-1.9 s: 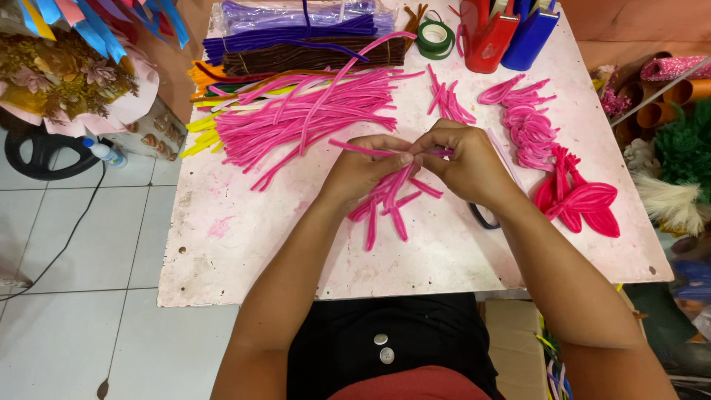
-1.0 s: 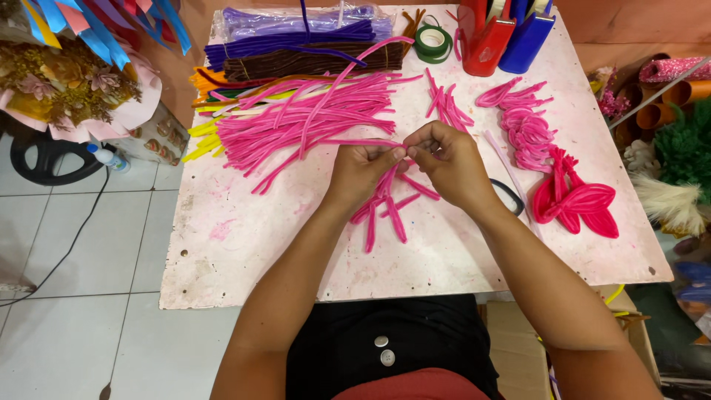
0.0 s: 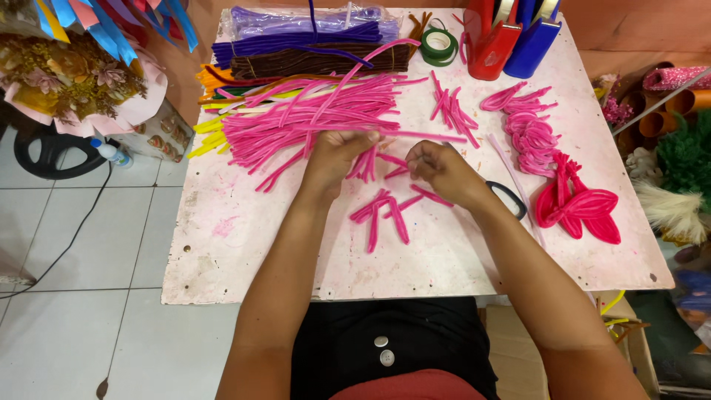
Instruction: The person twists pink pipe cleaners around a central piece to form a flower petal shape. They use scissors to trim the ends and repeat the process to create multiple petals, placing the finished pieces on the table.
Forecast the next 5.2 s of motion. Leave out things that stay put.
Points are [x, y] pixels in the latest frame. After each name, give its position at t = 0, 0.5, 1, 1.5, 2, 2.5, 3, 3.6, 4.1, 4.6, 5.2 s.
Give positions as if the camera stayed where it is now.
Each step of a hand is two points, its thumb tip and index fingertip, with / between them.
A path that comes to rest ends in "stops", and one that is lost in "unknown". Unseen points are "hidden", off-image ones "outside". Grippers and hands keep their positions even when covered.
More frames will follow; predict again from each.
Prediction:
pink pipe cleaner petal bundle: [369, 147] [401, 160] [400, 163] [406, 164] [412, 157] [413, 162] [413, 161] [411, 170] [409, 182] [400, 194] [399, 200]
bent pink pipe cleaner: [402, 164] [432, 134] [440, 136] [456, 134] [433, 152] hidden hidden hidden hidden hidden hidden
left hand: [377, 137]/[379, 134] [406, 156]/[409, 149] [409, 167]/[410, 158] [413, 167]/[414, 156] [410, 159]/[406, 152] [416, 158]/[411, 148] [414, 156]/[411, 137] [410, 157]/[415, 154] [429, 177]/[431, 169] [422, 182]/[421, 176] [423, 196]/[424, 186]
right hand: [416, 167]/[407, 163] [424, 140]/[422, 135] [438, 150]/[434, 146] [464, 132]/[451, 133] [438, 146]/[433, 154] [426, 154]/[425, 149] [424, 159]/[423, 151] [416, 161]/[413, 151] [424, 170]/[412, 155] [425, 181]/[419, 180] [424, 187]/[441, 194]

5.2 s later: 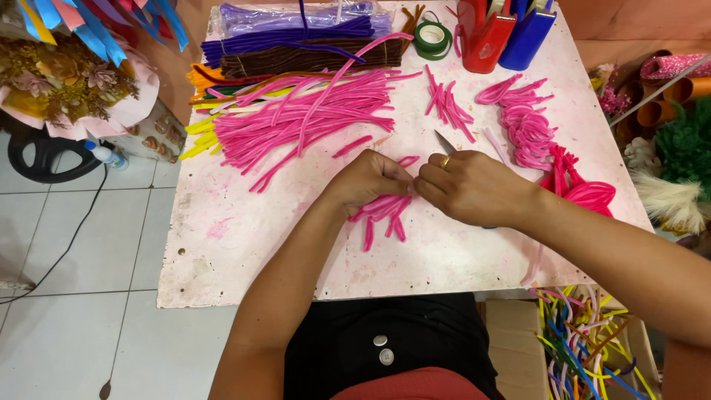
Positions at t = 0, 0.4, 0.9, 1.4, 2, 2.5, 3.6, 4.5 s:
pink pipe cleaner petal bundle: [394, 198] [397, 168] [397, 142] [400, 147] [399, 146] [400, 147] [402, 163] [412, 161]
left hand: [418, 192]/[419, 183] [389, 136]/[406, 152] [420, 155]/[417, 154] [414, 160]/[412, 154] [411, 150]/[408, 153] [418, 152]/[408, 150] [362, 124]/[343, 84] [411, 158]/[411, 147]
right hand: [418, 185]/[436, 191] [429, 167]/[438, 173] [421, 161]/[426, 166] [420, 166]/[421, 160] [418, 161]/[422, 164] [419, 165]/[418, 162] [422, 163]/[418, 163] [414, 175]/[418, 171]

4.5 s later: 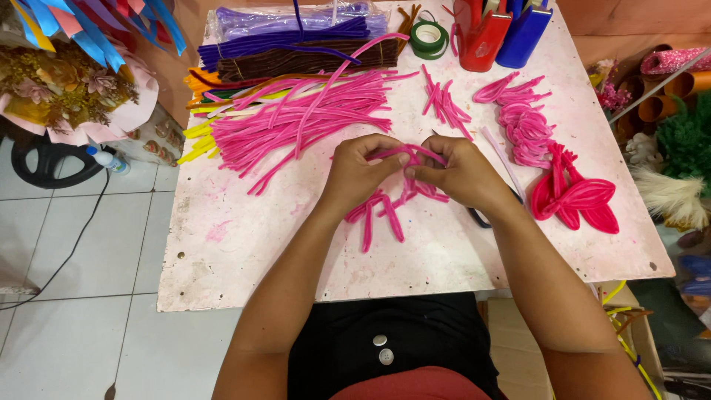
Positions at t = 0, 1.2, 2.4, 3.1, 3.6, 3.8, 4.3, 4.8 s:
left hand: [407, 158]/[408, 148] [401, 169]/[404, 155] [394, 161]/[396, 145] [396, 157]/[398, 145] [402, 167]/[403, 148] [400, 167]/[402, 147] [399, 177]/[403, 162] [403, 162]/[398, 156]
right hand: [412, 175]/[416, 171] [410, 177]/[407, 176] [415, 161]/[407, 168] [423, 164]/[417, 179] [411, 173]/[408, 191] [411, 175]/[409, 187] [424, 167]/[418, 185] [406, 175]/[404, 193]

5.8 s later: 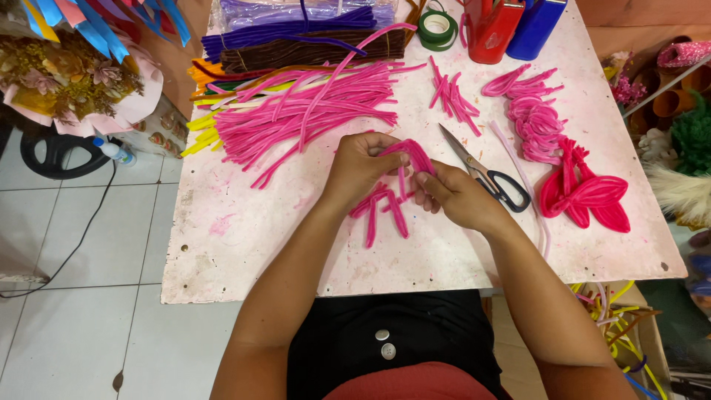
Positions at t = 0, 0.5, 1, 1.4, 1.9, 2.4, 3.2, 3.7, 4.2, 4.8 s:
pink pipe cleaner petal bundle: [410, 154] [412, 154] [419, 160] [415, 153] [422, 149] [429, 163] [427, 152] [429, 156] [428, 167] [436, 169]
left hand: [407, 158]/[406, 146] [408, 161]/[409, 155] [401, 172]/[405, 159] [413, 170]/[412, 153] [417, 159]/[410, 140] [396, 169]/[402, 164] [418, 164]/[417, 155] [416, 173]/[416, 157] [423, 184]/[426, 171] [407, 173]/[400, 125]
right hand: [420, 175]/[416, 193] [417, 172]/[411, 187] [434, 181]/[436, 198] [423, 173]/[419, 188] [421, 173]/[416, 188] [450, 183]/[451, 198] [428, 171]/[423, 187] [429, 175]/[425, 189] [435, 173]/[427, 161] [439, 171]/[436, 163]

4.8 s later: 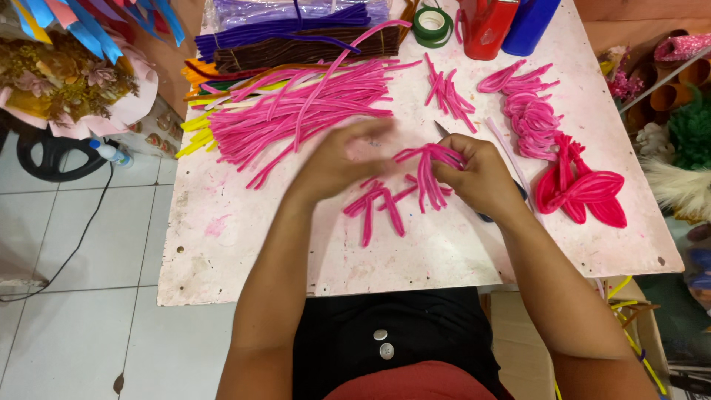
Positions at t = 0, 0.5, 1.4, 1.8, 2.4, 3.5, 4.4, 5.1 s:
pink pipe cleaner petal bundle: [431, 167] [418, 171] [409, 175] [411, 158] [407, 166] stops
left hand: [401, 171]/[395, 123] [417, 175]/[416, 163] [406, 179]/[412, 172] [399, 147]/[401, 141] [403, 158]/[408, 146] [394, 167]/[407, 132] [402, 153]/[409, 111] [406, 144]/[406, 109]
right hand: [434, 168]/[431, 161] [422, 178]/[419, 170] [426, 181]/[423, 180] [421, 168]/[418, 184] [424, 171]/[418, 176] [426, 175]/[422, 183] [413, 187]/[406, 198] [410, 184]/[399, 197]

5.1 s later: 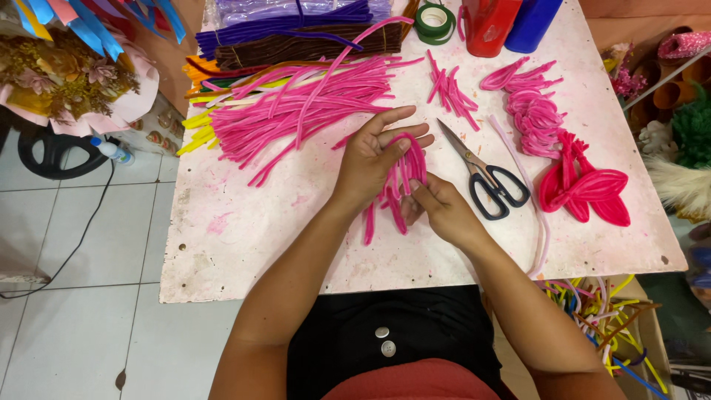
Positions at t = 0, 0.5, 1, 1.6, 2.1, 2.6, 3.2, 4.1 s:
pink pipe cleaner petal bundle: [409, 161] [413, 155] [420, 145] [422, 143] [429, 139] [433, 141] [428, 135] [405, 168]
left hand: [408, 142]/[409, 106] [404, 138]/[412, 108] [410, 163]/[411, 166] [421, 150]/[423, 159] [423, 146]/[434, 158] [429, 163]/[432, 160] [424, 150]/[423, 157] [433, 176]/[419, 187]
right hand: [412, 182]/[402, 195] [412, 178]/[399, 191] [429, 162]/[420, 179] [420, 157]/[411, 164] [423, 165]/[417, 179] [428, 167]/[420, 181] [424, 158]/[409, 167] [414, 200]/[417, 219]

